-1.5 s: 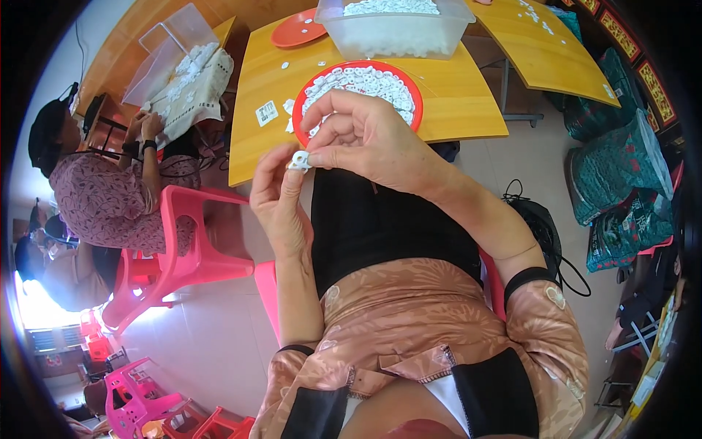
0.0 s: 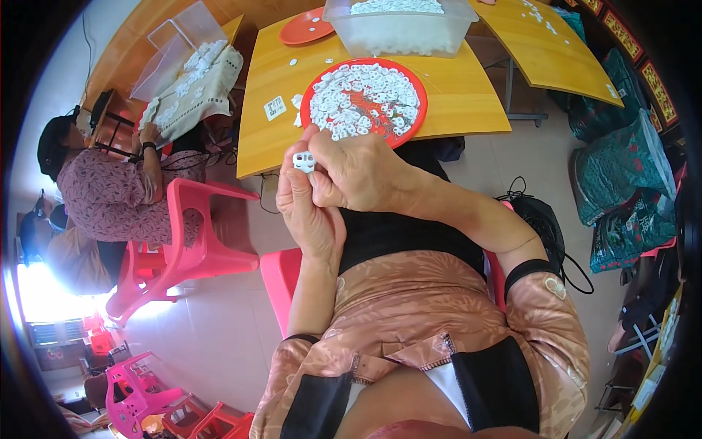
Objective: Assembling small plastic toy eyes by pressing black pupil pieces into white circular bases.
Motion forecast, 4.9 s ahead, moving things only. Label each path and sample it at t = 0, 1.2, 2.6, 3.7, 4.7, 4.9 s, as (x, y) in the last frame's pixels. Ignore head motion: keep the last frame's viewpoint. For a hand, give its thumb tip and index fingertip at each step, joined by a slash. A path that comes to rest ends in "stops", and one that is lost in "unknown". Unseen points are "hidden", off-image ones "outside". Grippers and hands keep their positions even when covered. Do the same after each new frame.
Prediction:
white plastic toy eye assembly: (304, 162) (302, 135) hidden hidden hidden hidden
left hand: (289, 179)/(304, 149) (292, 154)/(301, 131) (379, 252)/(384, 203) (410, 262)/(428, 155) (377, 227)/(377, 181) (362, 189)/(346, 158)
right hand: (316, 185)/(318, 159) (317, 142)/(322, 162) (313, 203)/(331, 222) (383, 280)/(394, 291) (344, 218)/(330, 255) (337, 164)/(329, 193)

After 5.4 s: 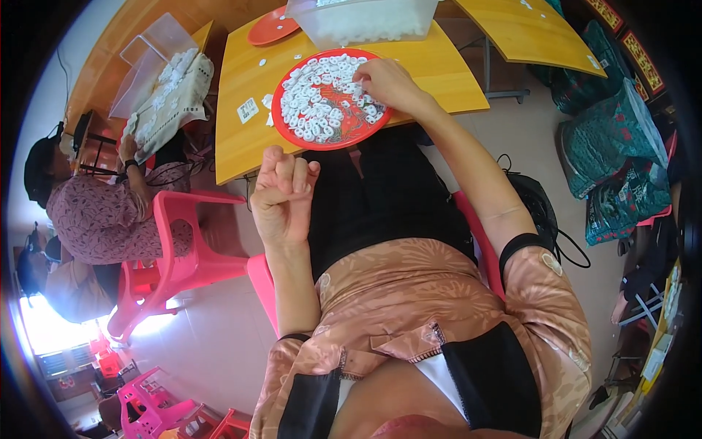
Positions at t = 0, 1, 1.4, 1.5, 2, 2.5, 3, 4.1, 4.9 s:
small white plastic eye insert: hidden hidden hidden hidden hidden hidden hidden (276, 152) (268, 127)
left hand: (299, 199)/(280, 160) (303, 183)/(282, 158) (307, 182)/(287, 158) (309, 181)/(289, 158) (321, 124)/(318, 114) (344, 107)/(344, 101) (345, 97)/(338, 97) (273, 167)/(278, 163) (267, 141)/(269, 138)
right hand: (369, 90)/(365, 89) (364, 104)/(364, 101) (359, 103)/(363, 100) (361, 102)/(365, 98) (364, 87)/(363, 85) (365, 80)/(362, 77) (357, 76)/(351, 70) (295, 149)/(279, 142) (281, 121)/(266, 113)

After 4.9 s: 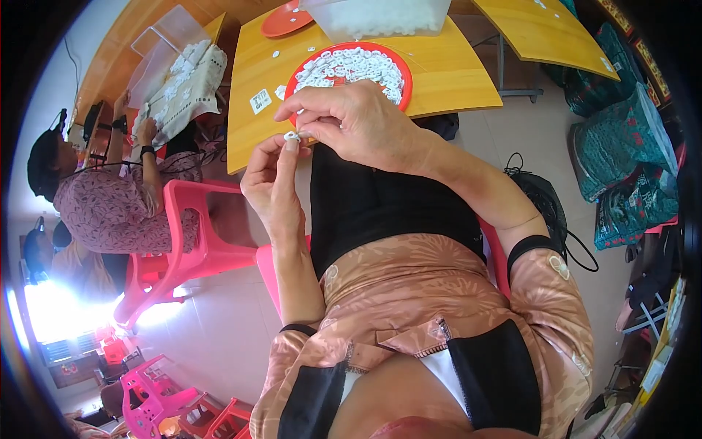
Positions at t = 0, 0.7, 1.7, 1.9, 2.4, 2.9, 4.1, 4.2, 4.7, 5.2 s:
small white plastic eye insert: (291, 136) (299, 151) (294, 155) (293, 158) (299, 163) (297, 158) (298, 160) (299, 160) (301, 161) (306, 156)
left hand: (290, 151)/(292, 147) (303, 165)/(307, 161) (300, 170)/(294, 163) (297, 174)/(290, 164) (304, 177)/(299, 169) (296, 177)/(296, 167) (294, 174)/(297, 168) (299, 172)/(300, 168) (305, 174)/(302, 169) (306, 172)/(306, 168)
right hand: (307, 133)/(291, 125) (319, 154)/(319, 146) (312, 162)/(310, 153) (313, 165)/(310, 154) (322, 166)/(321, 156) (323, 163)/(317, 150) (315, 165)/(312, 161) (316, 163)/(316, 160) stops

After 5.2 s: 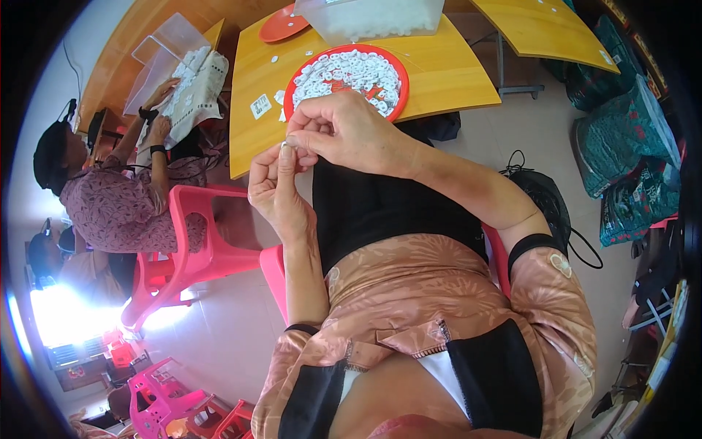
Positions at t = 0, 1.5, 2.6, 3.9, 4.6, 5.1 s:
small white plastic eye insert: (286, 143) (278, 141) (293, 141) (295, 142) (303, 162) (293, 151)
white plastic toy eye base: hidden (339, 99) (299, 127) (295, 132) (301, 155) (293, 144)
left hand: (287, 158)/(287, 155) (274, 156)/(276, 152) (290, 152)/(291, 149) (293, 152)/(291, 141) (300, 171)/(307, 147) (294, 159)/(299, 139)
right hand: (297, 148)/(299, 146) (348, 112)/(347, 106) (308, 129)/(303, 138) (305, 143)/(307, 147) (312, 164)/(322, 173) (303, 152)/(311, 162)

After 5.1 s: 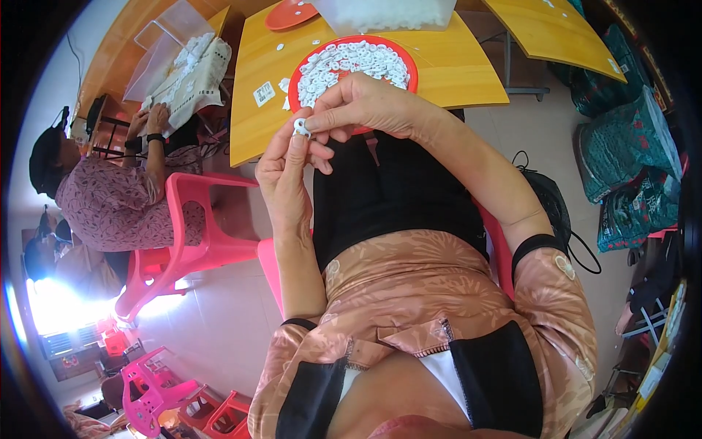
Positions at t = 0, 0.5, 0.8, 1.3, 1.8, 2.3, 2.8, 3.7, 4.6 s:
small white plastic eye insert: (301, 133) (299, 140) (303, 144) (287, 142) (304, 140) (291, 140) (294, 139) (295, 138) (302, 143)
white plastic toy eye base: (301, 125) (303, 133) (305, 130) (340, 81) (317, 99) (296, 132) (296, 126) (294, 131) (299, 136)
left hand: (301, 141)/(307, 121) (299, 155)/(304, 148) (298, 157)/(307, 152) (282, 155)/(291, 151) (298, 151)/(306, 146) (285, 151)/(296, 148) (288, 148)/(297, 148) (295, 149)/(298, 148) (298, 152)/(298, 125)
right hand: (311, 134)/(319, 146) (315, 146)/(321, 147) (318, 145)/(320, 143) (337, 85)/(349, 108) (315, 98)/(324, 120) (303, 138)/(302, 147) (301, 131)/(299, 138) (303, 136)/(302, 137) (307, 141)/(311, 149)

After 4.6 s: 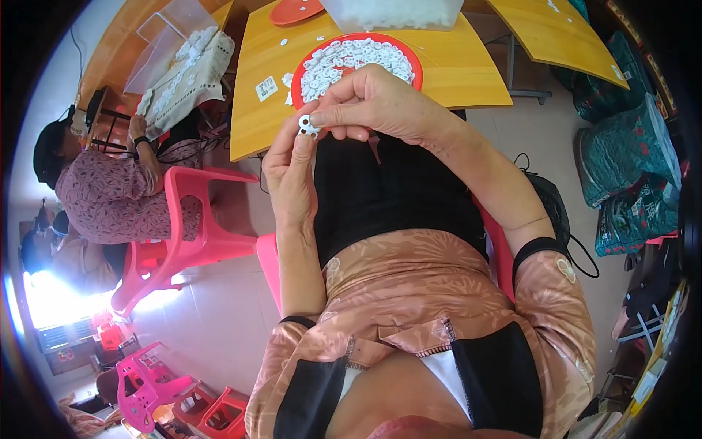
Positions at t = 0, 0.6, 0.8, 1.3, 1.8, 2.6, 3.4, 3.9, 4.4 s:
small white plastic eye insert: (308, 132) (315, 132) (310, 136) (306, 139) (302, 134) (299, 132) (309, 122) (293, 123) (350, 189)
white plastic toy eye base: (307, 123) (313, 127) (309, 128) (305, 130) (302, 128) (299, 128) (310, 120) (293, 121) (350, 189)
left hand: (304, 140)/(304, 114) (315, 142)/(312, 121) (303, 150)/(308, 118) (292, 150)/(303, 118) (290, 148)/(298, 116) (282, 149)/(293, 116) (300, 137)/(310, 118) (284, 138)/(293, 115) (307, 139)/(333, 153)
right hand: (315, 128)/(318, 137) (322, 133)/(328, 143) (319, 132)/(318, 142) (316, 135)/(319, 147) (317, 147)/(322, 150) (311, 155)/(316, 133) (316, 149)/(318, 128) (308, 132)/(307, 133) (349, 193)/(372, 194)

